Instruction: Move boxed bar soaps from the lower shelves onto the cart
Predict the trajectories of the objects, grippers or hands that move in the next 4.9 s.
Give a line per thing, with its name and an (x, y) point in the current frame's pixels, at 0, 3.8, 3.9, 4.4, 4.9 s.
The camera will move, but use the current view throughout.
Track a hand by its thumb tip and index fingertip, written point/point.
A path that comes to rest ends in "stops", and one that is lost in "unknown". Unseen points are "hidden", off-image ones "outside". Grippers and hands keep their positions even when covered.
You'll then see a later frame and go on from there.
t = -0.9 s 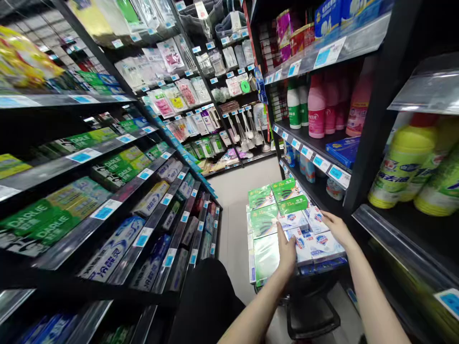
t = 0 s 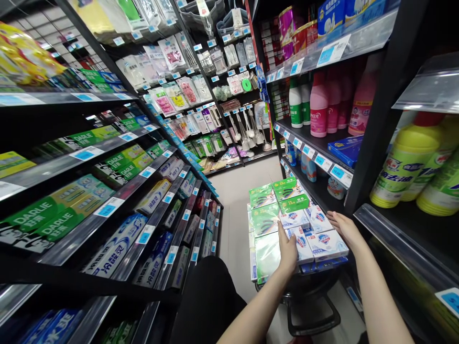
white Safeguard soap box: hidden (248, 254) (262, 242) (271, 245) (279, 232)
white Safeguard soap box: hidden (369, 332) (360, 335) (350, 332) (350, 326)
left hand: (293, 236)/(279, 221) (245, 247)/(250, 244) (255, 235)/(255, 232) (270, 271)/(266, 224) (279, 254)/(274, 218)
right hand: (330, 213)/(326, 213) (349, 306)/(336, 285) (347, 304)/(330, 285) (354, 302)/(325, 284) (356, 297)/(327, 281)

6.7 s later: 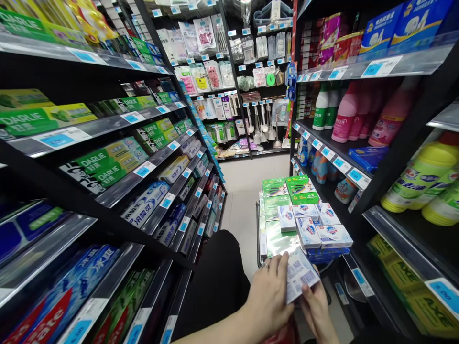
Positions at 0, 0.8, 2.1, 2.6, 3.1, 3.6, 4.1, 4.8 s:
white Safeguard soap box: (300, 274) (268, 212) (271, 212) hidden hidden hidden (270, 213) (271, 214)
left hand: (291, 307)/(288, 256) (261, 223)/(265, 207) (272, 228)/(272, 206) (288, 234)/(284, 205) (290, 233)/(285, 205) (286, 232)/(285, 200) (262, 224)/(264, 213) (264, 224)/(267, 209)
right hand: (304, 284)/(304, 264) (325, 269)/(313, 262) (316, 240)/(346, 228) (336, 237)/(351, 237) (337, 238)/(348, 236) stops

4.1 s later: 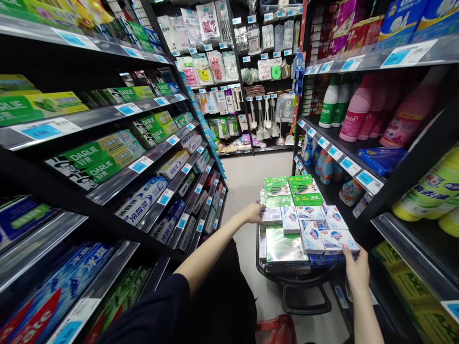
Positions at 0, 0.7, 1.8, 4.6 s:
left hand: (263, 224)/(265, 213) (264, 225)/(268, 209) (305, 251)/(318, 233) outside/(266, 318)
right hand: (344, 244)/(353, 244) (345, 244)/(353, 242) (344, 243)/(351, 242) (290, 343)/(282, 309)

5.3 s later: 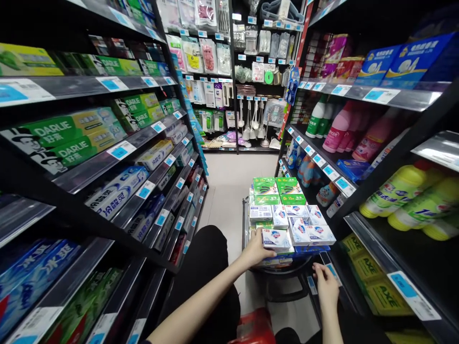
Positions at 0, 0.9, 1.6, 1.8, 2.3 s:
left hand: (274, 253)/(266, 233) (277, 246)/(268, 226) (275, 227)/(270, 221) (252, 220)/(253, 203) (251, 221)/(254, 207)

